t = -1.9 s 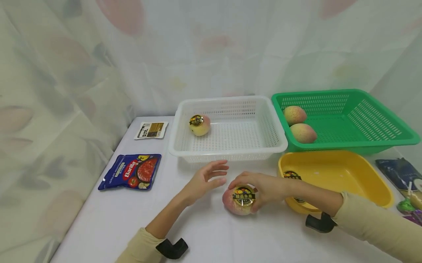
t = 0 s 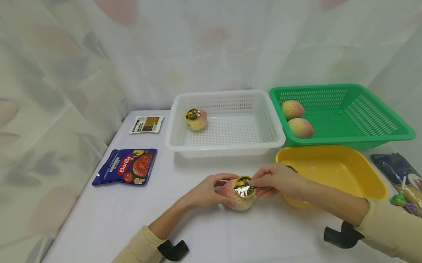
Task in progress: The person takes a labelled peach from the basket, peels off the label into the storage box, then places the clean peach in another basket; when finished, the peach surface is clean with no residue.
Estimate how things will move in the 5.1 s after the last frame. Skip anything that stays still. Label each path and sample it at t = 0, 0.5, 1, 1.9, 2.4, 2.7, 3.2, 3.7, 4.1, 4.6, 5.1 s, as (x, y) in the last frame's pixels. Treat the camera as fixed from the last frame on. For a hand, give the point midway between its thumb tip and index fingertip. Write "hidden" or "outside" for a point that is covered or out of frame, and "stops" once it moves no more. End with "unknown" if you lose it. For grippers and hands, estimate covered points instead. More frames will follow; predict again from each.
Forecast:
pink-yellow peach: (237, 194) (237, 195) (237, 195) (237, 195) (237, 195) (238, 194) (237, 194) (237, 195) (237, 194) (237, 195) (247, 180)
round black-and-gold label: (245, 187) (293, 158) (312, 172) stops
right hand: (248, 184) (297, 157) (311, 171) (310, 163) (277, 165) (253, 176) (235, 190) (233, 190) (234, 190) (234, 190) (247, 175)

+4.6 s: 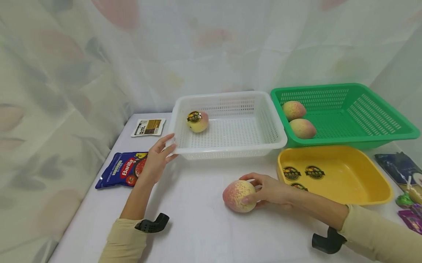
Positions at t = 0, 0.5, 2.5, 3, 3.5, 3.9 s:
pink-yellow peach: (239, 197) (249, 181) hidden hidden (319, 114) (319, 114)
right hand: (236, 191) (249, 176) unknown

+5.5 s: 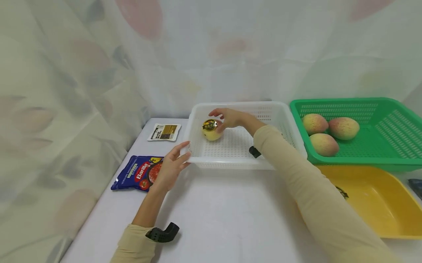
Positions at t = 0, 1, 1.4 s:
pink-yellow peach: (212, 130) (211, 130) (215, 117)
round black-and-gold label: (210, 125) (210, 127) (215, 111)
right hand: (209, 124) (205, 129) (209, 115)

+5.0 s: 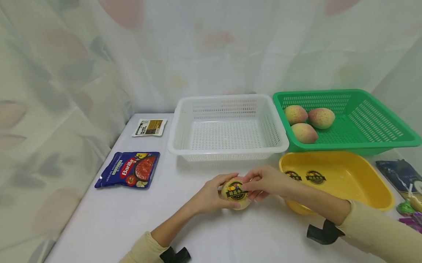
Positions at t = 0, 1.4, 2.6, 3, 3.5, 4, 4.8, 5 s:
pink-yellow peach: (237, 194) (238, 193) (238, 193) (238, 193) (239, 193) (238, 193) (239, 192) (240, 181)
round black-and-gold label: (236, 191) (325, 195) stops
left hand: (235, 190) (235, 190) (235, 190) (235, 191) (210, 161) (160, 134) (170, 139) (170, 139)
right hand: (237, 188) (324, 194) (255, 174) (233, 185) (233, 185) (233, 186) (234, 185) (237, 173)

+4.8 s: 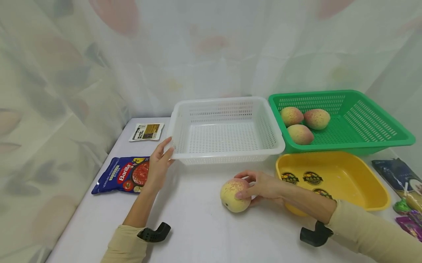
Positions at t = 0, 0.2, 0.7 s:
pink-yellow peach: (236, 195) (237, 184) (284, 116)
right hand: (231, 187) (234, 176) (285, 110)

